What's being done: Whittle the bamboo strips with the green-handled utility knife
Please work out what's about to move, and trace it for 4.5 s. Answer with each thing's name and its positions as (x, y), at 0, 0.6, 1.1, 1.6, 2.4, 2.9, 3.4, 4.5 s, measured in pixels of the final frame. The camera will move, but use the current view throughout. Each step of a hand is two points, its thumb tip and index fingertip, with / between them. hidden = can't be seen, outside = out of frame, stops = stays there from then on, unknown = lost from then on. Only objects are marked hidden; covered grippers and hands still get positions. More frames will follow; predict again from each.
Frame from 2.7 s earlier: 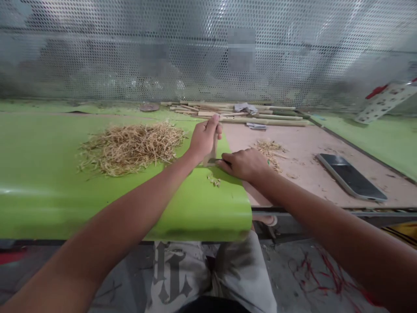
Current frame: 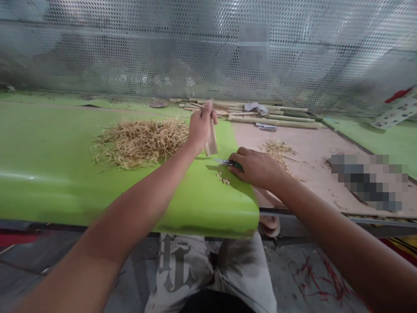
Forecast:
green-handled utility knife: (237, 165) (255, 167) (255, 167) (255, 167) (255, 167) (255, 167) (255, 167) (278, 139)
short flat bamboo strip: (210, 136) (210, 137) (211, 138) (212, 137) (229, 179) (227, 156) (172, 159) (224, 144)
left hand: (211, 97)/(216, 121) (211, 101)/(216, 121) (214, 102)/(218, 123) (213, 101)/(218, 120) (179, 80)/(189, 96) (152, 85)/(164, 108) (181, 76)/(187, 95) (224, 143)/(225, 137)
right hand: (229, 167)/(231, 161) (183, 310)/(183, 303) (202, 244)/(197, 240) (216, 274)/(208, 266) (235, 176)/(233, 163) (227, 152)/(223, 146) (169, 133)/(171, 126) (265, 141)/(261, 140)

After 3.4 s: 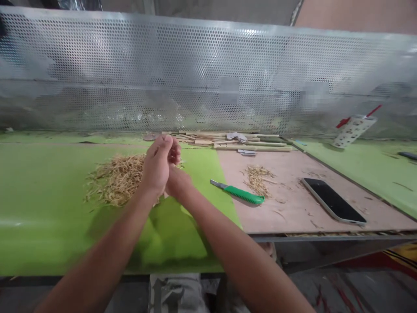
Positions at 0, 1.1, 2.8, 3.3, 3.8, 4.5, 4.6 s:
green-handled utility knife: (237, 193) (254, 172) (221, 151) (222, 149) (218, 147) (235, 148) (235, 149)
short flat bamboo strip: (166, 192) (211, 176) (184, 177) (198, 177) (193, 154) (204, 162) (203, 162)
left hand: (171, 135)/(176, 145) (211, 176)/(212, 170) (192, 169)/(192, 171) (208, 169)/(207, 170) (197, 140)/(198, 142) (211, 167)/(210, 160) (212, 167)/(211, 164)
right hand: (163, 169)/(165, 161) (245, 172)/(243, 170) (223, 155)/(224, 154) (222, 156)/(224, 156) (216, 154)/(219, 156) (230, 147)/(228, 148) (230, 148)/(227, 148)

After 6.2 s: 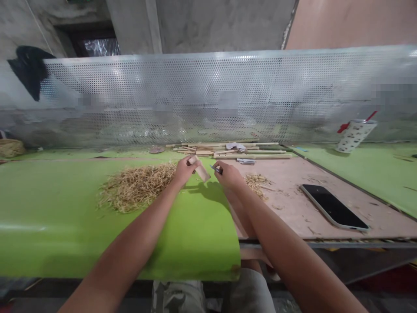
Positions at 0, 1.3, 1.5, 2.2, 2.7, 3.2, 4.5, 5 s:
green-handled utility knife: (219, 170) (220, 176) (220, 178) (222, 179) (225, 181) (223, 180) (222, 180) (216, 178)
short flat bamboo strip: (200, 169) (199, 176) stops
right hand: (217, 173)/(214, 169) (208, 169)/(213, 177) (209, 168)/(213, 177) (211, 171)/(215, 179) (212, 174)/(216, 180) (210, 173)/(215, 181) (209, 172)/(213, 179) (207, 180)/(210, 179)

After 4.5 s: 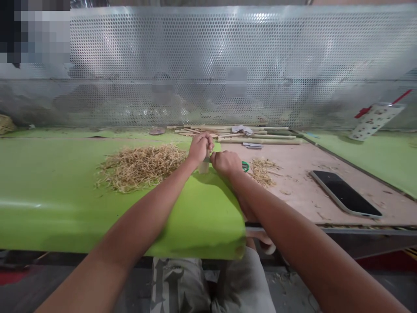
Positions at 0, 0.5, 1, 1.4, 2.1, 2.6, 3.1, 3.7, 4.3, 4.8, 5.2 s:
green-handled utility knife: (225, 163) (219, 160) (223, 178) (225, 177) (236, 182) (242, 191) (232, 185) (221, 175) (223, 176) (217, 182) (222, 172)
short flat bamboo strip: (205, 159) (202, 157) (209, 171) (209, 172) (202, 160) (201, 161) (205, 169) (205, 170) stops
left hand: (208, 142)/(210, 143) (205, 141)/(206, 142) (221, 156)/(221, 157) (222, 155)/(218, 154) (206, 142)/(203, 141) (205, 144)/(203, 141) (215, 151)/(215, 150) (216, 154)/(215, 152) (216, 153)/(216, 152) stops
right hand: (212, 154)/(215, 162) (209, 162)/(213, 162) (221, 180)/(225, 183) (220, 178)/(224, 182) (234, 185)/(230, 182) (236, 194)/(231, 182) (233, 191)/(223, 181) (219, 178)/(222, 177) (221, 181)/(222, 178) (213, 186)/(218, 185) (217, 175)/(225, 176)

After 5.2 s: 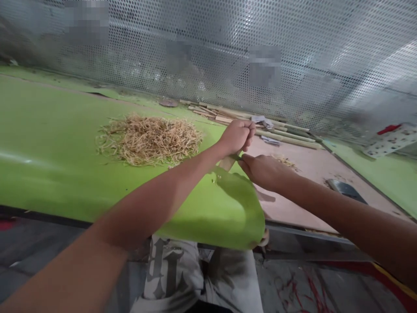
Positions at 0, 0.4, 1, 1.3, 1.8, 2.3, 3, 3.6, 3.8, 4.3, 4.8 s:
green-handled utility knife: (242, 161) (234, 170) (240, 162) (238, 153) (232, 151) (236, 143) (234, 148) (233, 149) (240, 148) stops
short flat bamboo strip: (230, 158) (230, 155) (230, 147) (230, 143) (226, 141) (223, 143) (228, 135) (227, 139) stops
left hand: (247, 136)/(253, 136) (245, 135)/(249, 136) (249, 119)/(249, 126) (249, 115)/(247, 125) (242, 112)/(242, 119) (239, 109)/(236, 114) (233, 99)/(239, 113) (241, 109)/(242, 122) (246, 116)/(247, 117) (239, 120)/(243, 115) (241, 121)/(246, 118)
right hand: (238, 162)/(243, 165) (231, 173)/(235, 177) (236, 160)/(242, 163) (233, 141)/(241, 156) (229, 140)/(233, 152) (234, 134)/(234, 143) (225, 149)/(227, 146) (232, 139)/(233, 149) (232, 136)/(233, 146) stops

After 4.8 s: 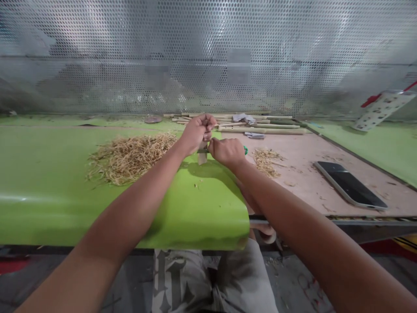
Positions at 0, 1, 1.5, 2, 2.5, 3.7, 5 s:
green-handled utility knife: (222, 150) (219, 154) (221, 158) (221, 157) (222, 158) (239, 129) (244, 129)
short flat bamboo strip: (203, 148) (201, 150) (200, 150) (201, 150) (199, 149) (214, 119) (212, 186)
left hand: (212, 127)/(213, 124) (209, 124)/(208, 124) (207, 126)/(207, 125) (208, 126)/(208, 124) (204, 126)/(202, 125) (203, 123)/(203, 125) (229, 178)/(225, 178)
right hand: (210, 144)/(214, 148) (208, 145)/(213, 150) (207, 153)/(212, 158) (208, 151)/(213, 155) (206, 157)/(212, 163) (230, 126)/(230, 129) (237, 125)/(236, 130)

